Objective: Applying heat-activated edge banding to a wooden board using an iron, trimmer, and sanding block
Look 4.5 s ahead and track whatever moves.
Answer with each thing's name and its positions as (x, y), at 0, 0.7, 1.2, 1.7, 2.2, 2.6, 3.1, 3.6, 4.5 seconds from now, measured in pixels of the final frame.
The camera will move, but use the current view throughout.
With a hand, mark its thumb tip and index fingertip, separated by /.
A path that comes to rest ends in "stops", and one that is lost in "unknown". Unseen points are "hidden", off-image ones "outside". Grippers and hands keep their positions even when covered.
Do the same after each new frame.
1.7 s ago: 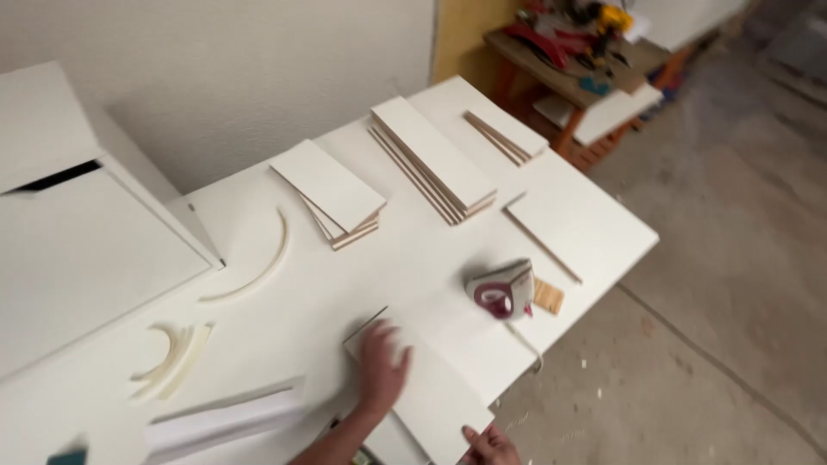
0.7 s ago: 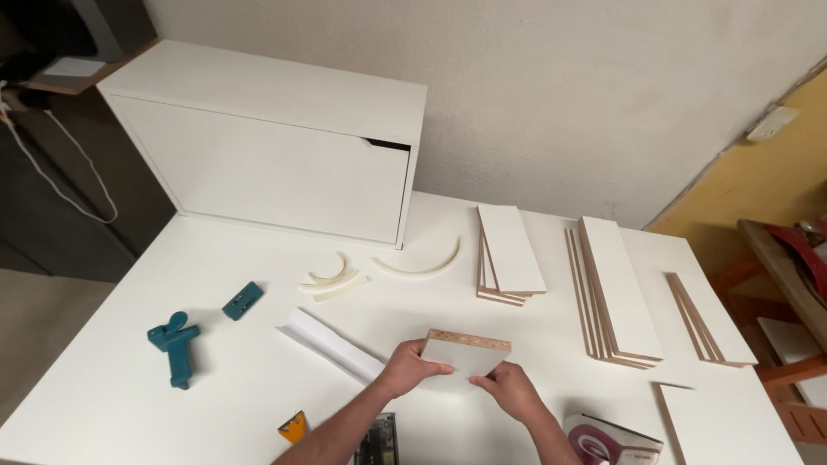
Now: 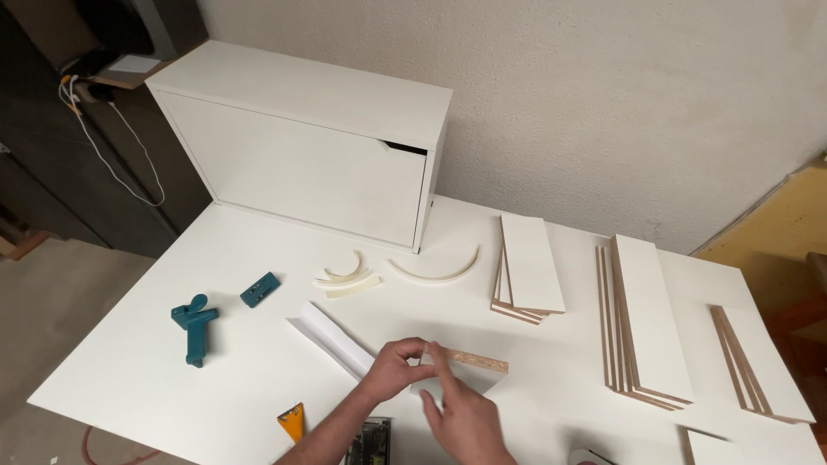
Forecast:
white laminated board: (468, 371) (463, 373) (459, 374) (456, 375) (459, 373) (460, 374) (458, 375) (457, 369) (447, 387)
short white edge banding strip: (354, 288) (354, 288) (355, 290) (451, 335) (470, 342) (468, 352) (467, 354) (461, 347) hidden
folded white paper sheet: (332, 340) (332, 340) (332, 340) (332, 340) (332, 340) (332, 340) (332, 340) (340, 350) (422, 353)
left hand: (438, 368)/(439, 360) (360, 316)/(364, 305) (331, 312)/(338, 311) (422, 331)/(434, 336) (429, 357)/(435, 349) (426, 354)/(433, 352) (427, 353)/(431, 357) (332, 363)/(332, 363) (433, 325)/(439, 319)
right hand: (425, 396)/(437, 345) (484, 389)/(495, 405) (482, 387)/(492, 403) (482, 381)/(487, 373) (491, 374)/(504, 365) (499, 374)/(495, 364) stops

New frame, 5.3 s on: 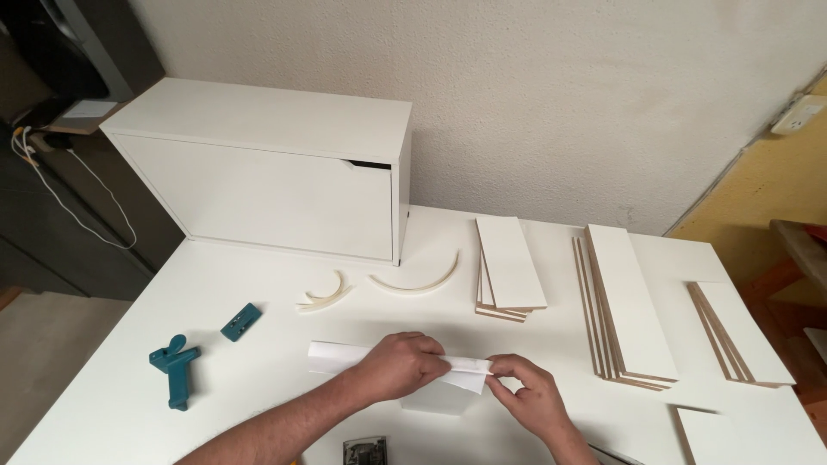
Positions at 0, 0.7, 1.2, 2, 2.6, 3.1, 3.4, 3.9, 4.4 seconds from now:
white laminated board: (439, 395) (441, 388) (436, 386) (439, 386) (469, 379) (476, 377) (474, 379) (474, 377) (459, 380)
folded white paper sheet: (394, 363) (415, 360) (414, 359) (405, 356) (433, 353) (439, 347) (435, 348) (428, 347) (404, 344)
white and magenta clothes iron: (612, 457) (612, 457) (612, 457) (612, 457) (612, 457) (609, 405) (576, 368) (552, 356) (494, 344)
left hand: (441, 366)/(440, 373) (421, 367)/(426, 365) (415, 364)/(419, 367) (433, 374)/(432, 345) (459, 366)/(453, 355) (464, 362)/(459, 353) (465, 362)/(460, 350) (466, 363)/(458, 356) (468, 360)/(467, 337)
right hand: (489, 379)/(490, 374) (485, 377)/(484, 377) (468, 375)/(463, 363) (469, 375)/(467, 370) unknown

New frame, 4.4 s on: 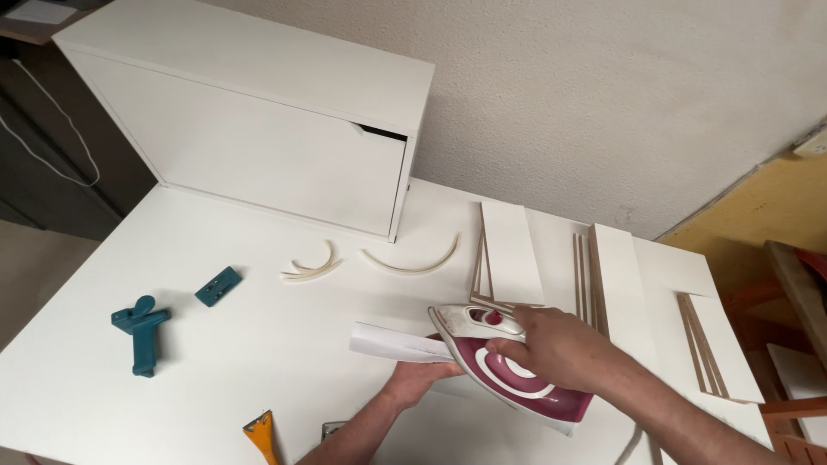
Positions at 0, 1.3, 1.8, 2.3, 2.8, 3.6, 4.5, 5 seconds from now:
white laminated board: (459, 385) (473, 382) (467, 385) (448, 392) (451, 393) (469, 384) (468, 385) (477, 383)
folded white paper sheet: (407, 345) (429, 349) (420, 347) (387, 345) (390, 346) (420, 349) (421, 352) (441, 353)
white and magenta clothes iron: (513, 364) (574, 384) (538, 375) (477, 362) (482, 365) (549, 381) (549, 382) (593, 422)
left hand: (471, 366)/(471, 339) (467, 368)/(460, 357) (471, 367)/(466, 354) (468, 365)/(465, 320) (470, 365)/(465, 322) (465, 369)/(462, 356) stops
right hand: (488, 341)/(514, 337) (551, 360)/(586, 364) (516, 355)/(546, 349) (456, 338)/(485, 328) (461, 347)/(489, 337) (528, 362)/(561, 360) (528, 363)/(556, 358) (590, 454)/(606, 459)

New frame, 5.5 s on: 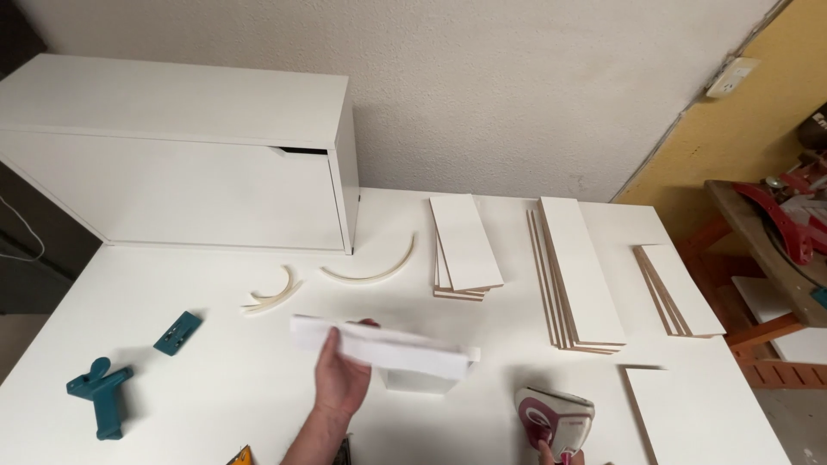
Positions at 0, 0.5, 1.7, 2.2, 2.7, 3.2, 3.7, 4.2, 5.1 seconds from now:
white laminated board: (424, 377) (424, 377) (406, 392) (416, 393) (412, 396) (383, 395) (403, 398) (378, 389) (414, 398)
short white edge banding strip: (465, 353) (465, 353) (387, 357) (391, 372) (363, 387) (315, 395) (335, 394) (312, 389) (364, 392)
folded white paper sheet: (379, 346) (278, 344) (252, 336) stops
white and magenta clothes iron: (559, 407) (551, 425) stops
small wooden block: hidden hidden outside outside (460, 382) (377, 378) (438, 392) (370, 382) outside
left hand: (336, 328)/(355, 320) (247, 353)/(256, 357) (386, 416)/(383, 379) (406, 399)/(406, 384) (402, 398)/(402, 387) (400, 402)/(404, 386) (399, 405)/(401, 391) (401, 405)/(396, 392) (402, 399)/(400, 386)

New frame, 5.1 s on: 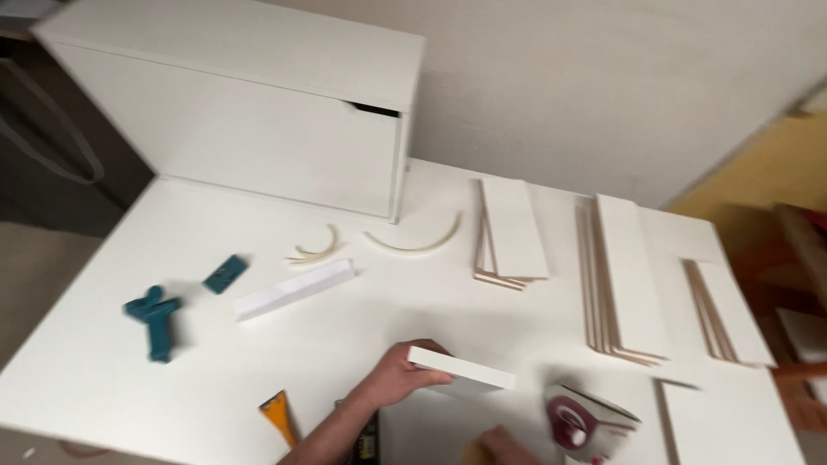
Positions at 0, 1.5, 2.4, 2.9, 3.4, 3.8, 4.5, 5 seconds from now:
short white edge banding strip: (461, 368) (486, 373) (458, 362) (460, 363) (459, 359) (454, 354) hidden hidden
small wooden block: (478, 452) (319, 335) stops
small rectangular teal edge trimmer: (226, 273) (220, 260) (242, 374) (255, 370) stops
teal end cutter with handle: (155, 319) (155, 319) (155, 319) (152, 303) (400, 278) (509, 325) (516, 349) (512, 342)
left hand: (450, 375)/(448, 362) (243, 265)/(228, 248) (234, 368)/(206, 374) (174, 301)/(153, 315) (404, 297)/(408, 292) (507, 346)/(481, 338) (507, 363)/(491, 350) (497, 358)/(482, 335)
right hand: (470, 454)/(468, 436) (467, 394)/(476, 388) (459, 387)/(500, 409) (468, 387)/(465, 387) (470, 385)/(474, 399) (473, 382)/(473, 381) (479, 370)/(483, 357) (560, 340)/(521, 345)

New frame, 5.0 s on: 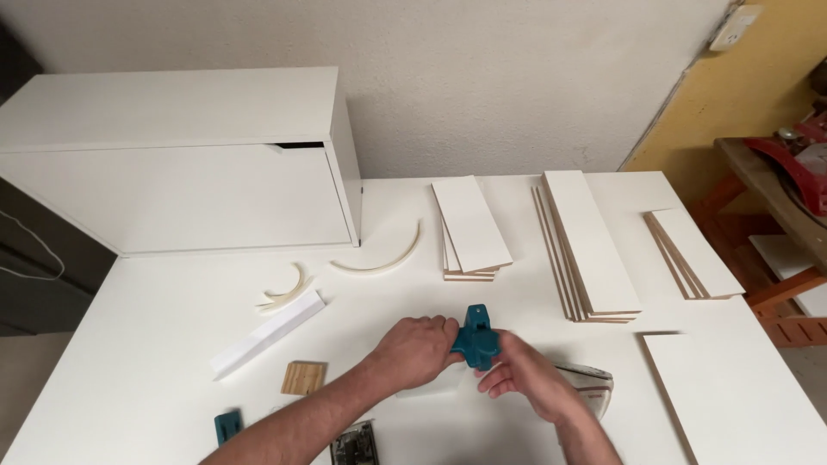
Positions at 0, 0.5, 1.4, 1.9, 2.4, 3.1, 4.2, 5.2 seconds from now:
white laminated board: (424, 390) (424, 390) (424, 390) (424, 390) (424, 390) (423, 381) (429, 362) (407, 392)
teal end cutter with handle: (474, 340) (478, 345) (475, 364) (465, 339) (455, 339) (503, 345) outside (403, 352)
left hand: (462, 359)/(444, 340) (464, 364)/(450, 343) (454, 344)/(471, 323) (449, 338)/(457, 314) (461, 336)/(448, 319) (485, 378)/(460, 293) (410, 356)/(399, 351) (398, 376)/(401, 359)
right hand: (512, 327)/(483, 341) (512, 330)/(482, 360) (510, 344)/(494, 368) outside unknown

